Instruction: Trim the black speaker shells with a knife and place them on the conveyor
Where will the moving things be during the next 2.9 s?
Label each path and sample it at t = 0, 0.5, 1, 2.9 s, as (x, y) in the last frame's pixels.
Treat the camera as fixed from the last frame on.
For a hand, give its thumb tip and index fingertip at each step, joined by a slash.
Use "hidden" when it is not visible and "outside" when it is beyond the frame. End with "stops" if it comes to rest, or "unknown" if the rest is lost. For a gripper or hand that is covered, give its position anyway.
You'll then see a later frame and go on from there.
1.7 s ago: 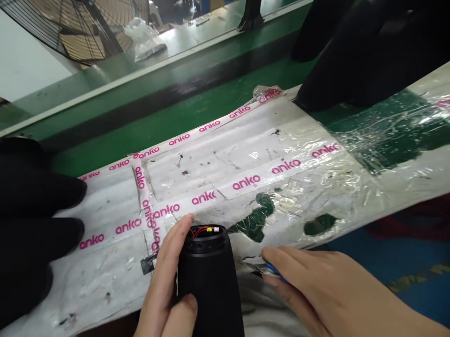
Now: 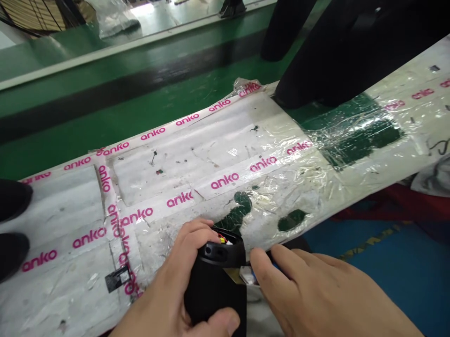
black speaker shell with wires: (217, 288) (217, 295) (215, 297) (207, 298)
blue utility knife: (256, 276) (255, 267) (255, 276) (278, 269)
left hand: (215, 255)/(222, 242) (225, 294)/(221, 242) (226, 293)/(220, 247) (217, 295)/(199, 240)
right hand: (288, 284)/(255, 266) (278, 278)/(261, 276) (272, 271)/(250, 270) (263, 277)/(252, 255)

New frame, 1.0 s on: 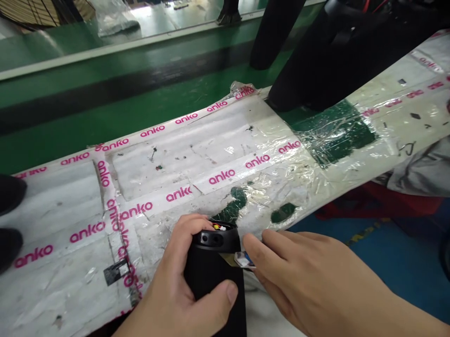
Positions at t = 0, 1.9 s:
blue utility knife: (250, 260) (271, 254)
left hand: (224, 276)/(219, 232) (216, 277)/(198, 228)
right hand: (265, 255)/(245, 254) (257, 262)/(247, 243)

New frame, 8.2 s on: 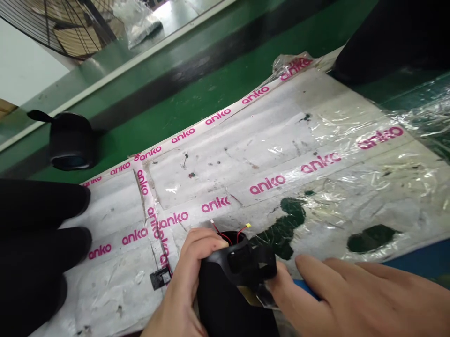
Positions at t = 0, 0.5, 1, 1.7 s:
black speaker shell with wires: (232, 298) (235, 310) (235, 322) (213, 307)
blue utility knife: hidden (273, 282) (315, 320) (270, 287)
left hand: (224, 256)/(229, 244) outside/(231, 245) outside/(232, 257) outside/(198, 236)

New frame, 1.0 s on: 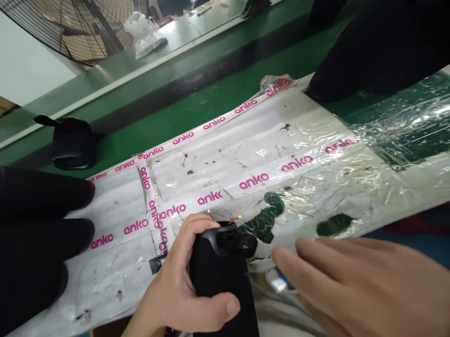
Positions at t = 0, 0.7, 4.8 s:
black speaker shell with wires: (221, 279) (205, 273) (219, 301)
blue utility knife: (284, 282) (252, 262) (288, 286)
left hand: (241, 313)/(221, 232) (205, 298)/(194, 220) (238, 326)/(193, 226)
right hand: (310, 282)/(270, 260) (270, 262)/(243, 251) (284, 284)/(265, 270)

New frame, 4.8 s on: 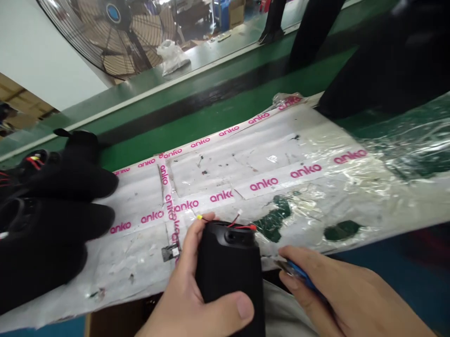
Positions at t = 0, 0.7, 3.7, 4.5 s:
black speaker shell with wires: (231, 279) (254, 272) (228, 282) (249, 278)
blue utility knife: (295, 271) (291, 267) (288, 287) (293, 278)
left hand: (249, 295)/(207, 218) (269, 288)/(229, 219) (242, 290)/(214, 223) (268, 299)/(249, 234)
right hand: (291, 268)/(274, 258) (315, 269)/(283, 247) (295, 277)/(274, 263) (314, 272)/(280, 255)

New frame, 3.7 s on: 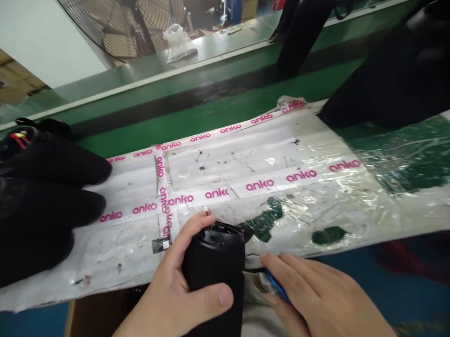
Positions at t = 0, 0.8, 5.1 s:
black speaker shell with wires: (217, 276) (234, 283) (264, 40)
blue utility knife: (274, 284) (279, 276) hidden
left hand: (230, 285)/(207, 218) (254, 294)/(241, 231) (184, 77)/(175, 68)
right hand: (282, 276)/(263, 261) (300, 271)/(269, 253) unknown

